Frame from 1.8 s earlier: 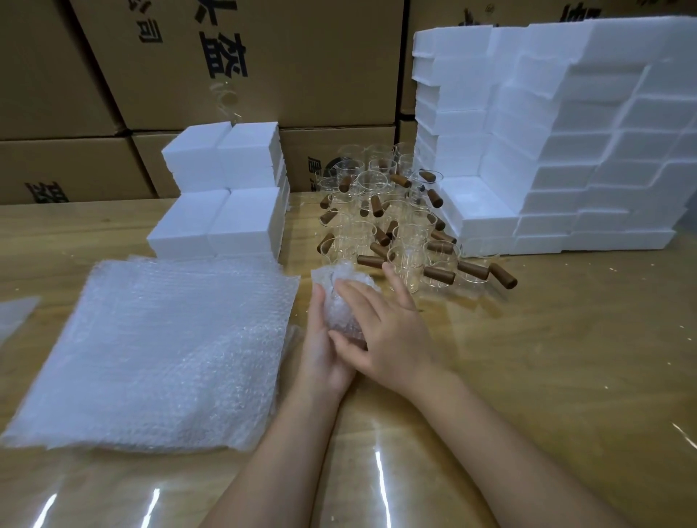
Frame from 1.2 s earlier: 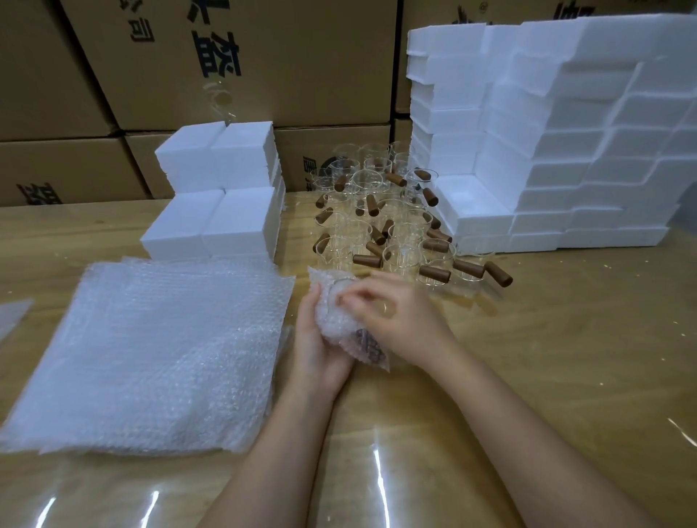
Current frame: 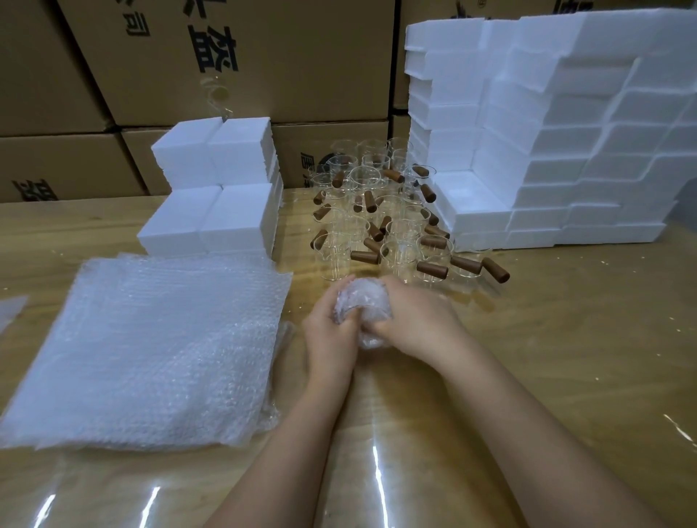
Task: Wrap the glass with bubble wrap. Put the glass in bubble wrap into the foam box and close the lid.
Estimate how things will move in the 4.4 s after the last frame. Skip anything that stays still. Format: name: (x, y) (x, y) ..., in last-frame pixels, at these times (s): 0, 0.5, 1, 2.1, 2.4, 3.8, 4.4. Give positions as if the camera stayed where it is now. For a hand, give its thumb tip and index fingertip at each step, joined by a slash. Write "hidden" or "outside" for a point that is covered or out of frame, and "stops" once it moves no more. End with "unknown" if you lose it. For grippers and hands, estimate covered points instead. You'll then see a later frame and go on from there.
bubble-wrapped glass with wooden handle: (365, 309) (366, 306) (377, 307) (381, 306) (378, 306) (364, 288) (364, 296)
white foam box base: (467, 201) (467, 201) (467, 201) (467, 201) (454, 194) (413, 309) (407, 316)
left hand: (352, 313)/(354, 275) (346, 321)/(334, 273) (366, 313)/(353, 269) (405, 324)/(370, 282) (401, 321)/(366, 280) (393, 305)/(354, 259) (390, 307)/(353, 266)
right hand: (361, 312)/(378, 279) (378, 307)/(368, 273) (383, 308)/(395, 302) (457, 219)/(462, 193) (462, 211)/(465, 192) (438, 333)/(441, 324) (437, 331)/(438, 329)

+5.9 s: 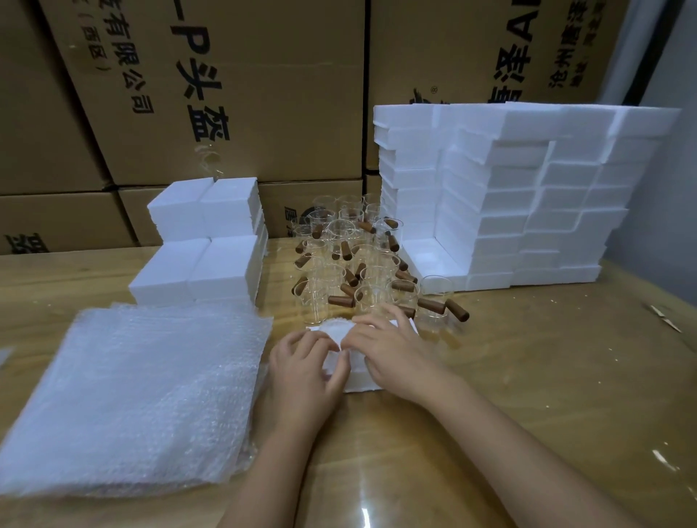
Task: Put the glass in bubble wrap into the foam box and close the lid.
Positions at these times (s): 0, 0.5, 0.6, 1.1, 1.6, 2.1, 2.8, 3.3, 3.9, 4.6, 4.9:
white foam box base: (365, 359) (365, 359) (365, 359) (365, 359) (365, 359) (365, 359) (365, 359) (366, 371) (368, 372) (369, 373) (370, 367)
white foam box lid: (503, 122) (503, 122) (503, 122) (503, 122) (484, 117) (421, 138) (368, 323) (370, 331) stops
left hand: (342, 352)/(336, 356) (353, 357)/(331, 370) (356, 358)/(331, 372) (347, 346)/(333, 344) (299, 320)/(306, 312) (281, 323)/(301, 314) (301, 323)/(304, 302) (305, 338)/(313, 311) (307, 338)/(313, 312) (323, 331)/(315, 309) (322, 332)/(309, 297)
right hand: (370, 346)/(342, 340) (408, 257)/(381, 255) (455, 204)/(431, 189) (501, 160)/(501, 105) (511, 142)/(499, 99) (508, 122)/(504, 100) (410, 283)/(395, 288) (404, 292)/(395, 300) (401, 294)/(399, 302) (403, 296)/(408, 331) (403, 289)/(399, 319)

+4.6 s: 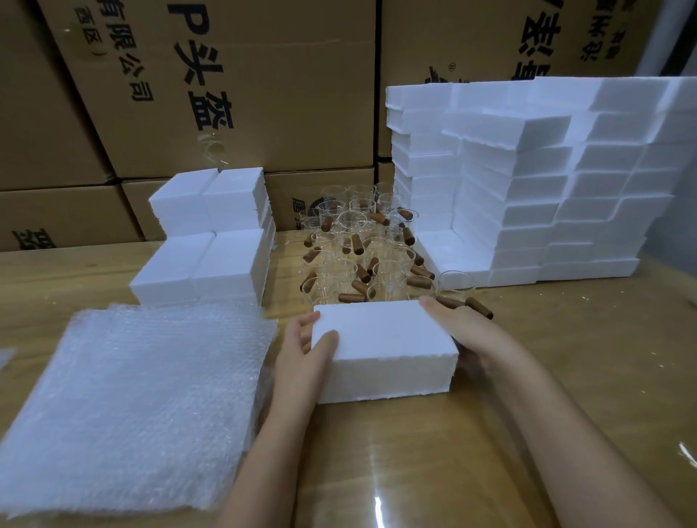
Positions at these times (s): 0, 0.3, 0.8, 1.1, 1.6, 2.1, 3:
white foam box base: (386, 386) (388, 382) (432, 375) (455, 372) (370, 319) (156, 281) (159, 258)
white foam box lid: (383, 336) (382, 333) (414, 324) (449, 313) (357, 271) (149, 238) (162, 226)
left hand: (333, 336)/(324, 311) (332, 337)/(317, 298) (366, 336)/(343, 284) (404, 399)/(403, 323) (308, 344)/(317, 276) (143, 308)/(142, 246) (162, 293)/(151, 240)
right hand: (420, 295)/(425, 333) (421, 288)/(416, 321) (453, 275)/(436, 285) (483, 272)/(464, 294) (439, 284)/(407, 312) (377, 343)/(378, 362) (382, 344)/(380, 357)

